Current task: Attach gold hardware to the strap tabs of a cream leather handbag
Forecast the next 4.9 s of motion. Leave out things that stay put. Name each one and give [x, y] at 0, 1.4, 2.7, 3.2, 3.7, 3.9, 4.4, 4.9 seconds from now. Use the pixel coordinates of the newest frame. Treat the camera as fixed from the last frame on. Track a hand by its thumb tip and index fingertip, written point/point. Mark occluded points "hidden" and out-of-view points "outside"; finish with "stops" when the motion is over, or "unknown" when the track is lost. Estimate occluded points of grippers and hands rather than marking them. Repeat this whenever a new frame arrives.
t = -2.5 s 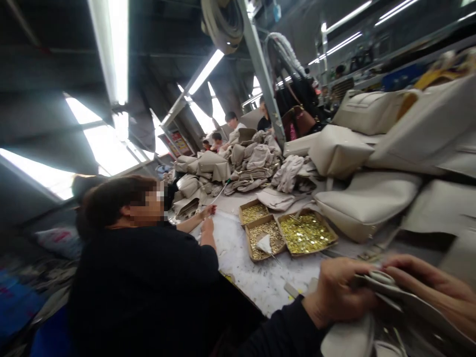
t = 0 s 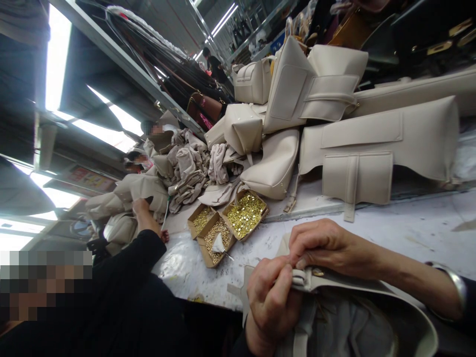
cream leather handbag: [346, 317] [350, 316] [354, 318] [355, 319] [355, 323] [357, 332] [366, 346] [366, 332]
left hand: [289, 278]/[292, 270] [292, 265]/[292, 259] [291, 262]/[291, 254] [288, 259]/[290, 250] [290, 259]/[291, 245] [295, 256]/[295, 242] [304, 255]/[301, 235] [289, 244]/[283, 223]
right hand: [296, 264]/[292, 270] [294, 257]/[297, 258] [299, 257]/[295, 258] [299, 254]/[296, 254] [296, 249]/[299, 254] [296, 245]/[306, 251] [298, 244]/[313, 254] outside/[385, 314]

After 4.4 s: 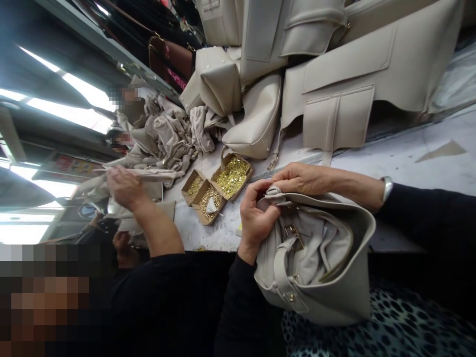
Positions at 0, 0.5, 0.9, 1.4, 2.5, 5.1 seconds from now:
cream leather handbag: [316, 256] [317, 247] [313, 224] [317, 219] [358, 236] hidden
left hand: [276, 202]/[272, 184] [263, 194]/[255, 176] [246, 195]/[235, 182] [253, 215]/[250, 198] [346, 227]/[359, 215] unknown
right hand: [269, 192]/[284, 200] [332, 249]/[311, 223] [285, 292]/[269, 242] [448, 215]/[451, 211] outside [140, 238]/[140, 238]

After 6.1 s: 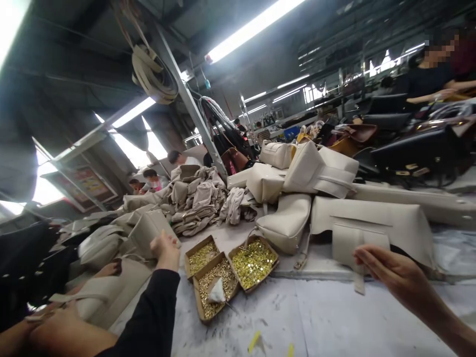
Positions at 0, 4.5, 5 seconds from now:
zippered fabric lining pouch: hidden [229, 208] [237, 175]
right hand: [357, 254]/[358, 258] [230, 211]/[232, 208] [235, 157]/[237, 159]

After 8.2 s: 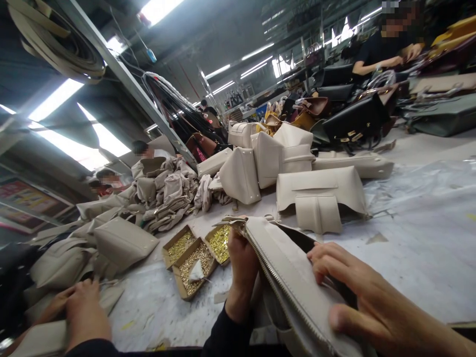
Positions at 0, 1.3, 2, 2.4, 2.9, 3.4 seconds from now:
cream leather handbag: [297, 297] [307, 298] [306, 294] [309, 298] [309, 295] [294, 298]
zippered fabric lining pouch: [296, 283] [291, 253] [301, 276] [297, 289] hidden hidden
left hand: [258, 230]/[254, 229] [318, 321]/[320, 331] [265, 251]/[261, 239] [269, 259]/[279, 257] [293, 280]/[301, 276] [275, 260]/[276, 247]
right hand: [332, 327]/[318, 290] [324, 281]/[308, 271] [308, 309]/[313, 318] [285, 239]/[277, 243] [277, 240]/[281, 249] [275, 254]/[274, 262]

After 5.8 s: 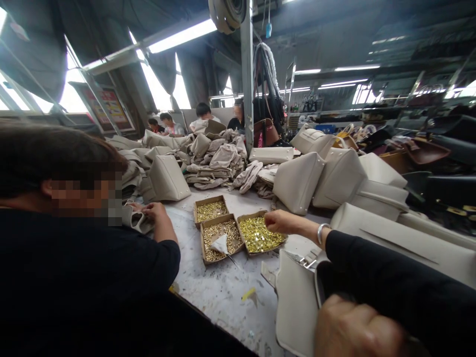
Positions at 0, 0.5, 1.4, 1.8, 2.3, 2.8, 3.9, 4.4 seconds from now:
cream leather handbag: [348, 321] [382, 345] outside outside outside outside outside outside
small gold rivet: [266, 222] [288, 238] [393, 313] [391, 310] [394, 311] [398, 312] hidden [404, 311]
right hand: [264, 230]/[266, 228] [348, 234]/[340, 238] [406, 321]/[395, 322] [404, 321]/[390, 320] [409, 321]/[393, 319] [415, 322]/[397, 319] [431, 330]/[425, 328] [424, 327]/[402, 310]

